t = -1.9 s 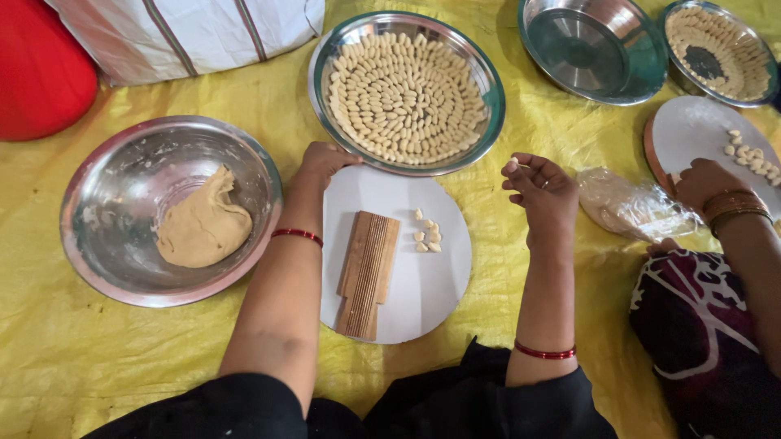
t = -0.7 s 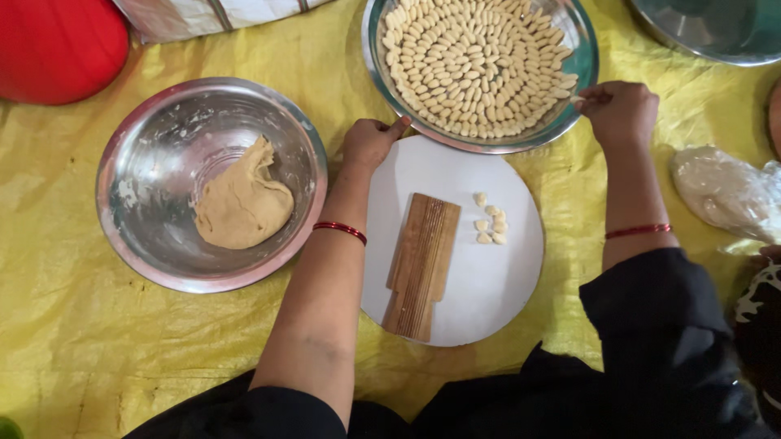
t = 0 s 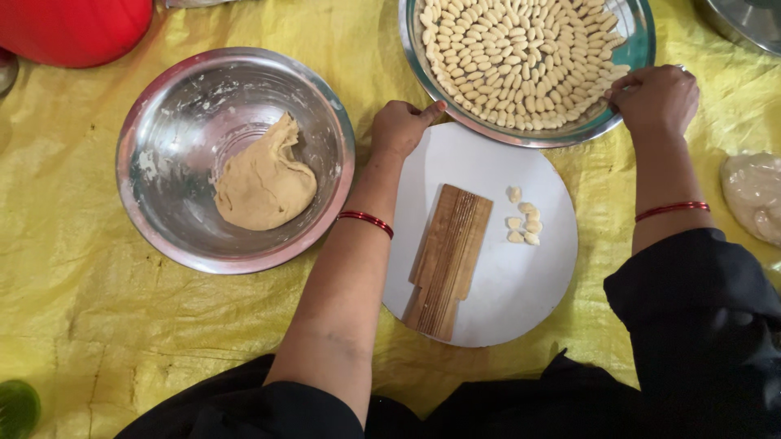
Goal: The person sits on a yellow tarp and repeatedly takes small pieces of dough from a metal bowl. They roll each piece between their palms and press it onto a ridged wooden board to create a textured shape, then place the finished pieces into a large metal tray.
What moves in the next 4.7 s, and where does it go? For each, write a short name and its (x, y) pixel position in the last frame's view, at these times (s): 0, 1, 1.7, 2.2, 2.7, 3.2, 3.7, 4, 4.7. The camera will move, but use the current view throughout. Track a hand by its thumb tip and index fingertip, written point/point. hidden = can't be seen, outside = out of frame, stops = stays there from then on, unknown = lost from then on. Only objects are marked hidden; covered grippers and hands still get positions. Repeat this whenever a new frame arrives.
left hand: (450, 105)/(417, 133) (460, 109)/(439, 89) outside unknown
right hand: (609, 94)/(620, 86) (442, 385)/(416, 374) outside/(331, 421) outside/(348, 420) (510, 226)/(508, 214) (520, 221)/(525, 212) (446, 245)/(443, 180) (437, 254)/(438, 184) (433, 278)/(447, 183)

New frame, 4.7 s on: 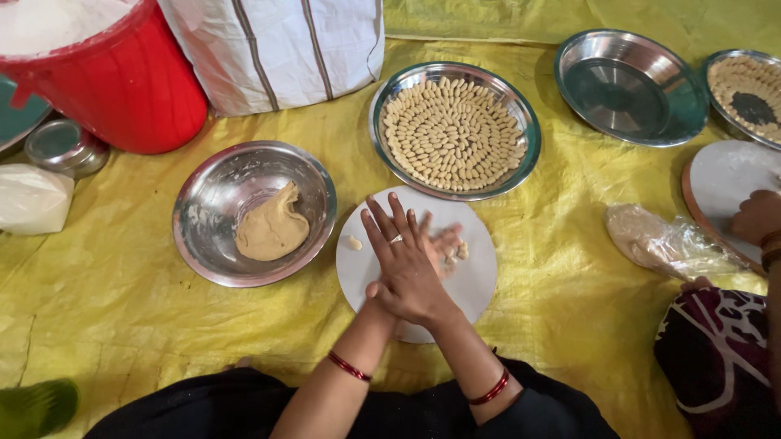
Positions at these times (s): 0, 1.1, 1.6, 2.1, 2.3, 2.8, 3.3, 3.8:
small dough piece: hidden (405, 263) (422, 237) (409, 259) (407, 256) (411, 241) (418, 234) (524, 144)
left hand: (388, 225)/(428, 202) (377, 206)/(434, 202) (390, 219)/(395, 218) (396, 254)/(389, 231) (400, 258)/(396, 239) (391, 260)/(392, 236) stops
right hand: (374, 274)/(378, 204) (410, 230)/(398, 207) (421, 238)/(427, 228) (406, 263)/(411, 255) (405, 260)/(417, 243) (416, 231)/(425, 218) (421, 242)/(428, 231) (527, 143)/(534, 136)

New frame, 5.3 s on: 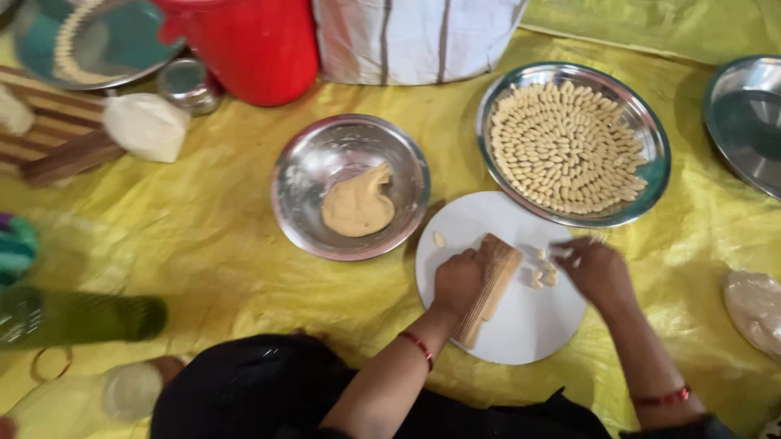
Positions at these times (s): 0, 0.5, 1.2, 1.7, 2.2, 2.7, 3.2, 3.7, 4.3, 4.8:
left hand: (479, 261)/(485, 244) (470, 255)/(469, 262) (474, 255)/(476, 247) (474, 257)/(477, 247) (479, 257)/(479, 248) (476, 256)/(480, 246) (475, 253)/(478, 244) (473, 278)/(475, 268) (482, 251)/(496, 248) (492, 251)/(538, 249)
right hand: (557, 254)/(562, 251) (613, 254)/(614, 246) (632, 166)/(625, 160) (620, 161)/(618, 162) (651, 171)/(650, 167) (647, 171)/(649, 167) (696, 203)/(682, 189) (539, 293)/(552, 281) (527, 299)/(539, 292) (468, 287)/(501, 224)

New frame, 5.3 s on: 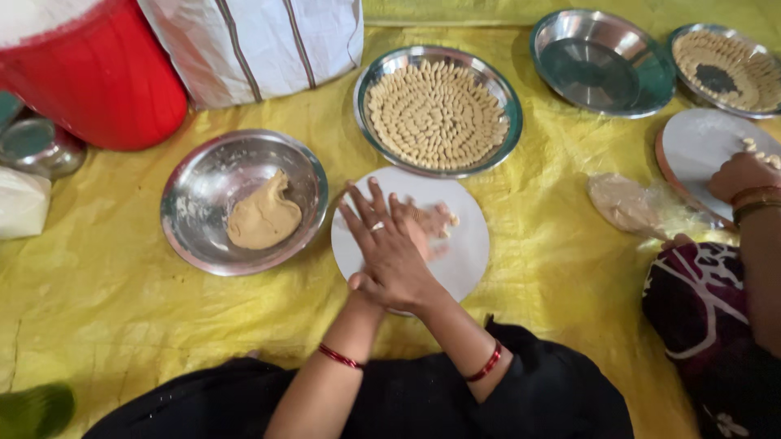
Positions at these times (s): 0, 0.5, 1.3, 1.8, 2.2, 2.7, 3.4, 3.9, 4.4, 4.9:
small dough piece: hidden hidden (399, 258) (396, 236) (407, 238) (405, 233) (411, 221) (441, 191) (511, 116) (507, 119)
left hand: (389, 215)/(422, 190) (375, 211)/(414, 195) (366, 204)/(420, 193) (346, 202)/(379, 191) (389, 238)/(390, 229) (391, 245)/(384, 231) (390, 248)/(384, 232) (395, 248)/(381, 220) (390, 239)/(372, 205) (392, 237)/(378, 207)
right hand: (350, 265)/(354, 193) (346, 274)/(345, 211) (400, 245)/(380, 216) (395, 246)/(394, 231) (403, 241)/(410, 234) (401, 239)/(410, 225) (415, 213)/(425, 201) (442, 197)/(447, 190) (515, 113)/(521, 109) (516, 110)/(514, 112)

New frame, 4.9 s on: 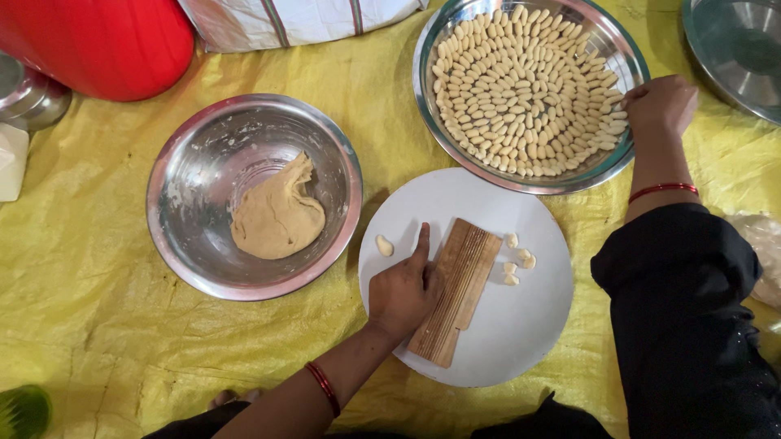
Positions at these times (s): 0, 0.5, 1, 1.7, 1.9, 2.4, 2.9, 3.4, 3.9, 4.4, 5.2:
left hand: (437, 272)/(423, 226) (437, 271)/(416, 220) (428, 319)/(392, 255) (402, 408)/(338, 323) (397, 396)/(355, 318) outside outside outside outside (473, 350)/(471, 356) (458, 263)/(481, 251)
right hand: (635, 94)/(632, 97) (653, 97)/(639, 87) outside outside outside outside outside outside outside (626, 357)/(613, 319) (561, 314)/(572, 301)

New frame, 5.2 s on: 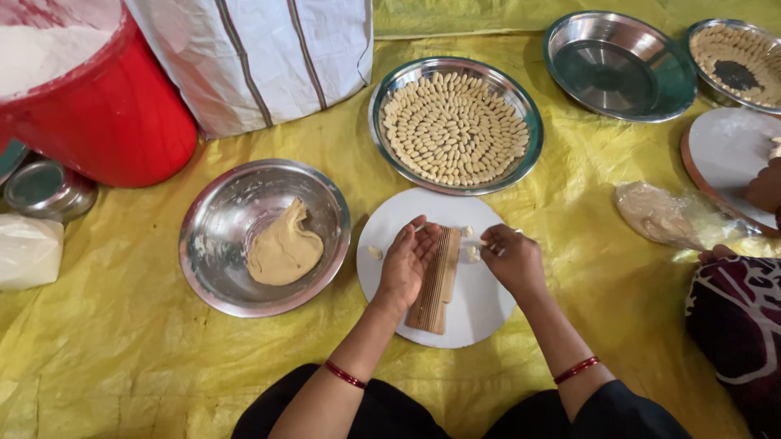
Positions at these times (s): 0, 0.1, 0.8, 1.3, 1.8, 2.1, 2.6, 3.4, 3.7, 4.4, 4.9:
small dough piece: (483, 248) (459, 249) hidden hidden hidden (406, 284) (402, 277) (432, 256) (433, 249) (432, 236) (446, 217)
left hand: (406, 228)/(421, 221) (396, 227)/(419, 220) (410, 253)/(433, 226) (410, 248)/(449, 234) (396, 248)/(445, 241) (371, 237)/(424, 231) (357, 216)/(404, 199) (425, 295)/(413, 235) (422, 283)/(414, 234) (411, 252)/(412, 237) (413, 240)/(413, 232)
right hand: (480, 249)/(485, 239) (458, 255)/(463, 242) (394, 296)/(383, 238) (378, 300)/(376, 233) (362, 303)/(371, 233) (394, 261)/(383, 216) (399, 280)/(403, 268) (431, 261)/(439, 244) (435, 244)/(442, 226) (464, 211)/(468, 206) (452, 223)/(455, 216)

